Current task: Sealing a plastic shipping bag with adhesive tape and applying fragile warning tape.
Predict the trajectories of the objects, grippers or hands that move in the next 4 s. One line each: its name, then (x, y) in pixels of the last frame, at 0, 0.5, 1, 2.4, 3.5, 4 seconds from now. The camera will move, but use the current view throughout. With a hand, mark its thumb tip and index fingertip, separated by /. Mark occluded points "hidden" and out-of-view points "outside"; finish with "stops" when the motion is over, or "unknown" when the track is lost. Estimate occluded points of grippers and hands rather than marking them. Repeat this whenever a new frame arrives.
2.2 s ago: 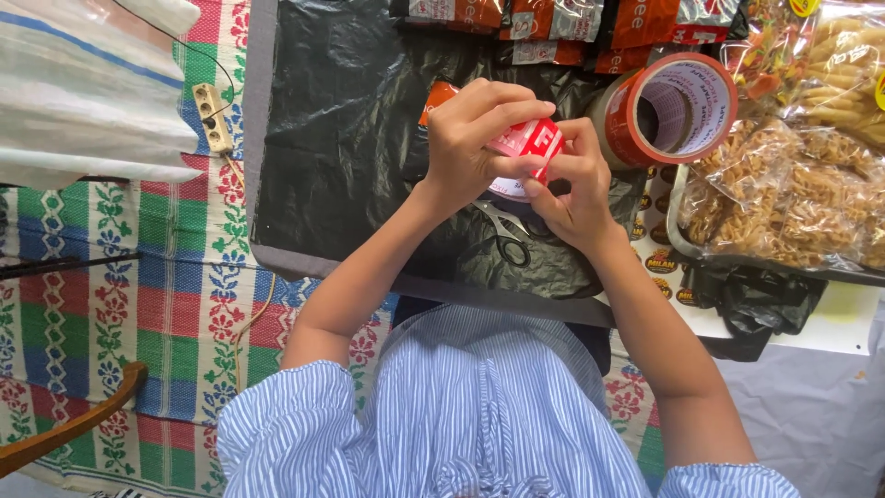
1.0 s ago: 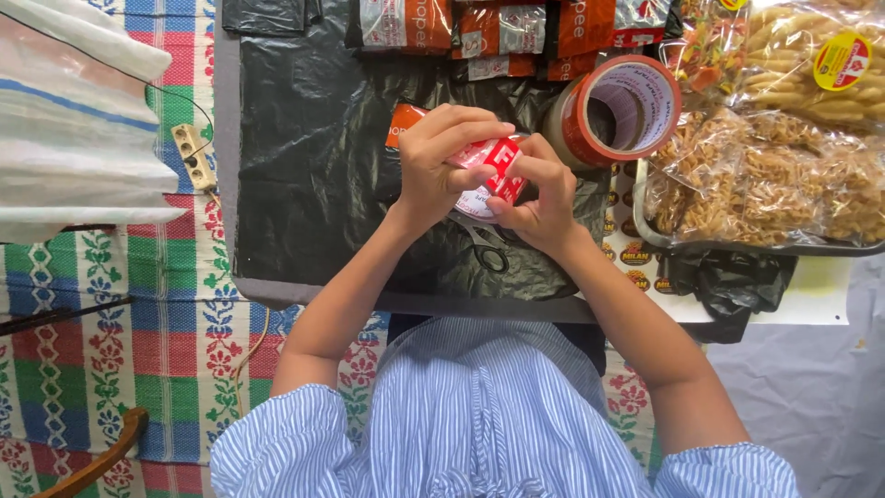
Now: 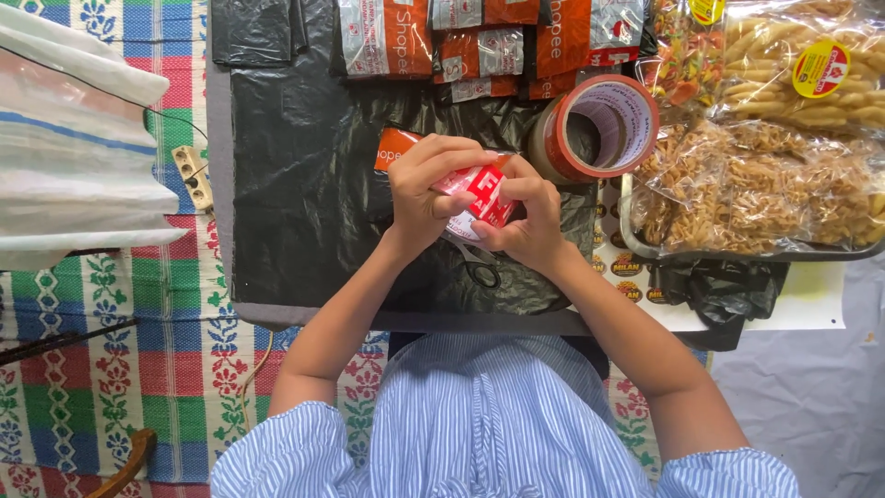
red and white fragile tape roll: (474, 199) (480, 202) (476, 206) (485, 216) stops
left hand: (478, 211)/(488, 156) (474, 212)/(489, 159) (474, 206)/(493, 160) (479, 206)/(503, 171) stops

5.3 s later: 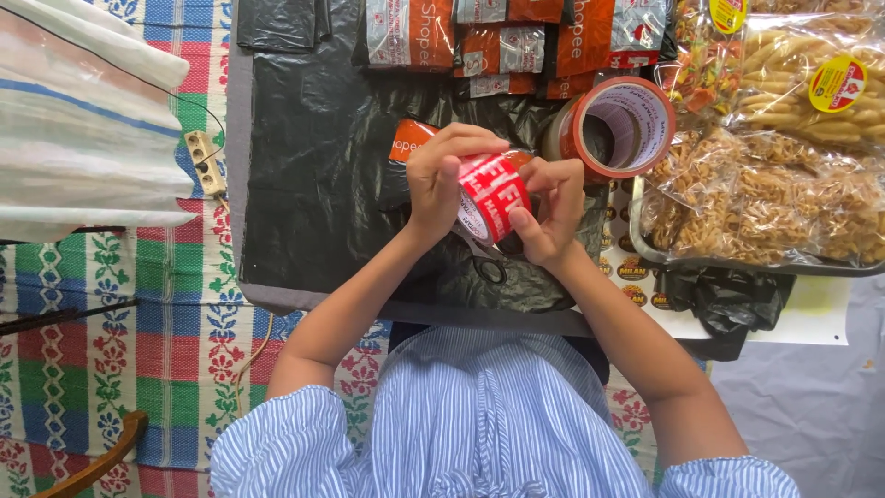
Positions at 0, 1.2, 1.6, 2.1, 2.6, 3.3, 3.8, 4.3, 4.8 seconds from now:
red and white fragile tape roll: (492, 195) (507, 173) (507, 173) (511, 171) (509, 165) (500, 156) (499, 158) (498, 161) (504, 165)
left hand: (443, 169)/(497, 144) (473, 160)/(476, 155) (476, 157)/(471, 157) (480, 161)/(480, 154) (476, 144)/(474, 146) (465, 140)/(464, 142) (475, 129)/(477, 133) (473, 135)/(467, 139) (484, 153)/(481, 141)
right hand: (514, 214)/(530, 188) (469, 198)/(487, 192) (470, 199)/(486, 192) (489, 189)/(500, 187) (485, 180)/(498, 181) (472, 184)/(487, 168) (473, 188)/(489, 168) (475, 196)/(491, 169) (478, 194)/(493, 171)

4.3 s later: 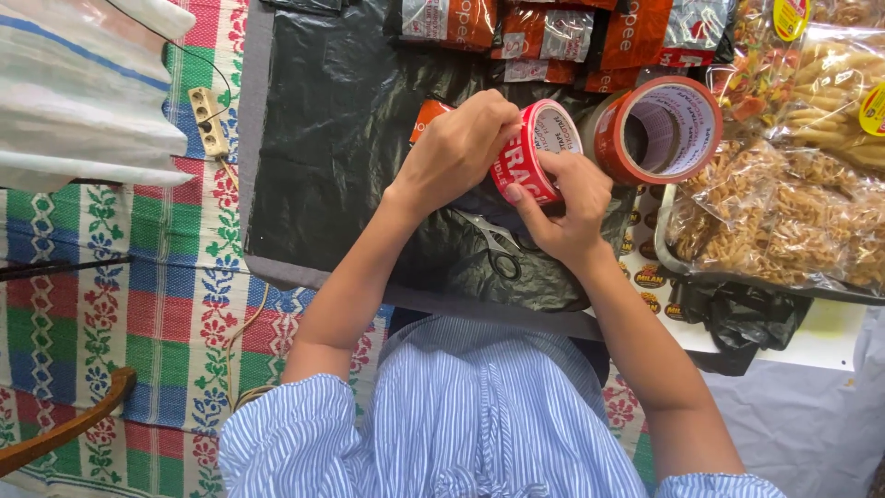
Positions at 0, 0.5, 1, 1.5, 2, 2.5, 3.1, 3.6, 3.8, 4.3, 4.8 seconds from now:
left hand: (514, 122)/(507, 125) (518, 142)/(517, 129) (527, 143)/(524, 123) (525, 132)/(512, 126) (523, 134)/(497, 136) (526, 138)/(511, 142) (526, 143)/(510, 142) (528, 136)/(486, 152) (527, 138)/(503, 145) (522, 139)/(494, 154) (515, 128)/(485, 154)
right hand: (508, 187)/(527, 161) (511, 186)/(529, 162) (527, 178)/(542, 162) (525, 183)/(541, 165) (529, 194)/(551, 172) (533, 183)/(554, 168) (536, 180)/(554, 167) (526, 182)/(546, 169) stops

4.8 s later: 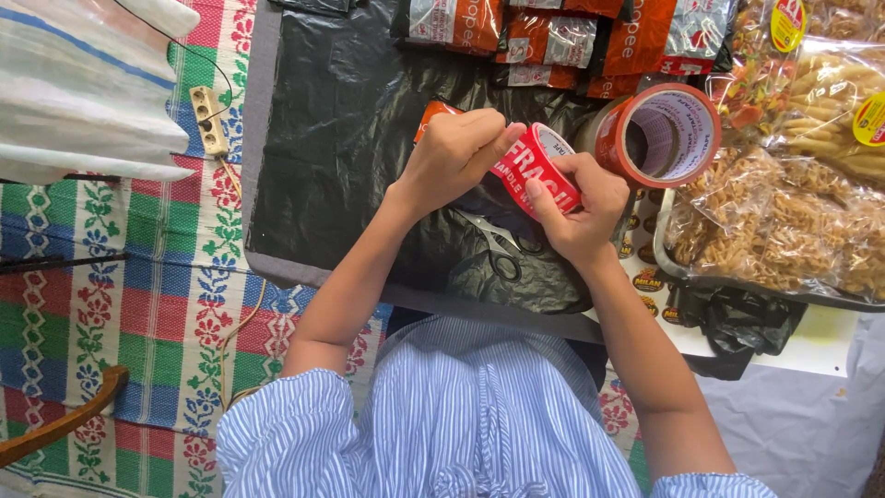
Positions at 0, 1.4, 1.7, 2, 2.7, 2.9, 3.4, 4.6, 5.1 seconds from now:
left hand: (518, 132)/(488, 157) (519, 121)/(480, 138) (519, 122)/(480, 137) (518, 122)/(476, 139) (516, 121)/(473, 138) (509, 117)/(468, 129) stops
right hand: (530, 180)/(547, 173) (529, 178)/(549, 165) (529, 179)/(549, 164) (530, 178)/(549, 164) (531, 176)/(550, 168) (545, 186)/(569, 188) (554, 192)/(574, 192) (550, 186)/(572, 187) (550, 183)/(570, 184)

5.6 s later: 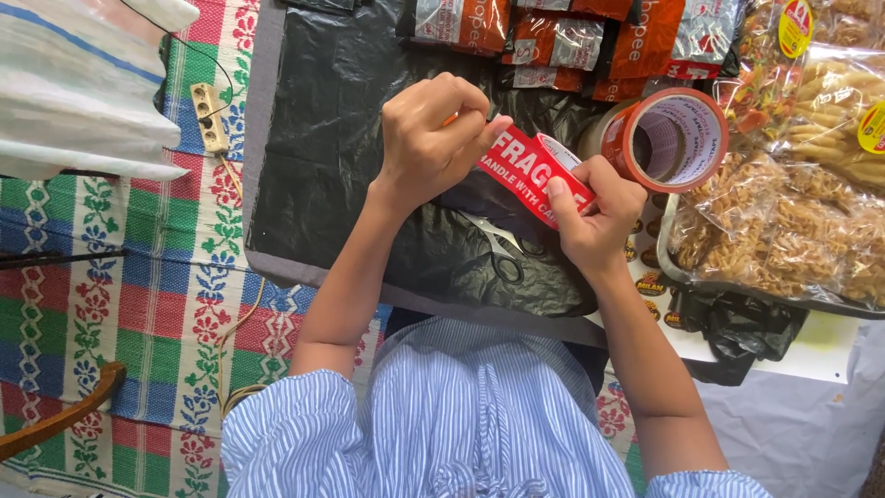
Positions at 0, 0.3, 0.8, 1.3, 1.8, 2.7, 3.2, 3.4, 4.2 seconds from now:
red and white fragile tape roll: (556, 181) (556, 181) (555, 182) (557, 182) (563, 189) (570, 193) (570, 193) (570, 193) (565, 188)
left hand: (512, 125)/(469, 133) (509, 124)/(468, 134) (511, 125)/(468, 133) (504, 119)/(463, 128) (497, 110)/(455, 123) (488, 110)/(450, 129) (485, 110)/(447, 129) (484, 110)/(446, 129) (494, 95)/(456, 114)
right hand: (553, 187)/(574, 190) (553, 183)/(574, 189) (548, 183)/(570, 188) (554, 186)/(574, 191) (580, 204)/(581, 187) (581, 188)/(588, 187) (580, 186)/(588, 189) (579, 185)/(587, 188) (572, 202)/(578, 188)

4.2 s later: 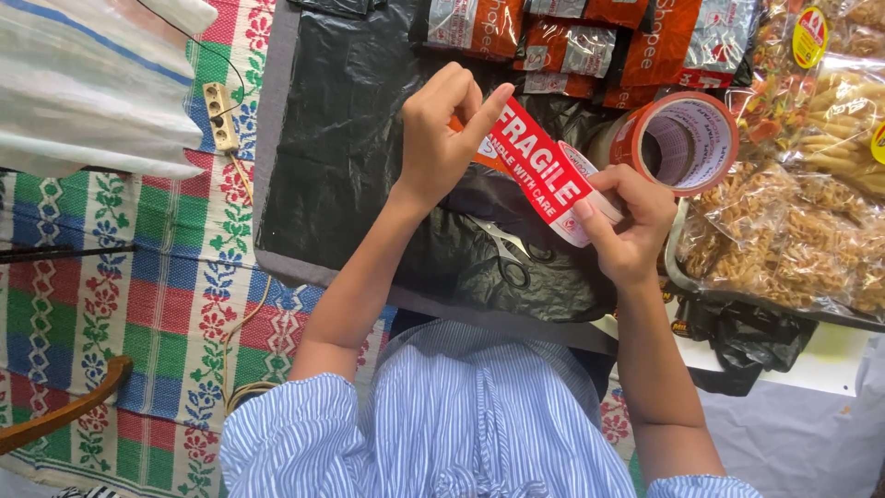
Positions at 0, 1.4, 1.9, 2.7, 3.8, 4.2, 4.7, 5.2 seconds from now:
left hand: (510, 99)/(471, 117) (499, 106)/(496, 115) (490, 95)/(476, 104) (489, 99)/(486, 99) (483, 99)/(478, 96) stops
right hand: (585, 207)/(591, 194) (572, 204)/(583, 189) (579, 201)/(587, 193) (586, 193)/(598, 198) (586, 188)/(598, 197) (590, 183)/(602, 197) stops

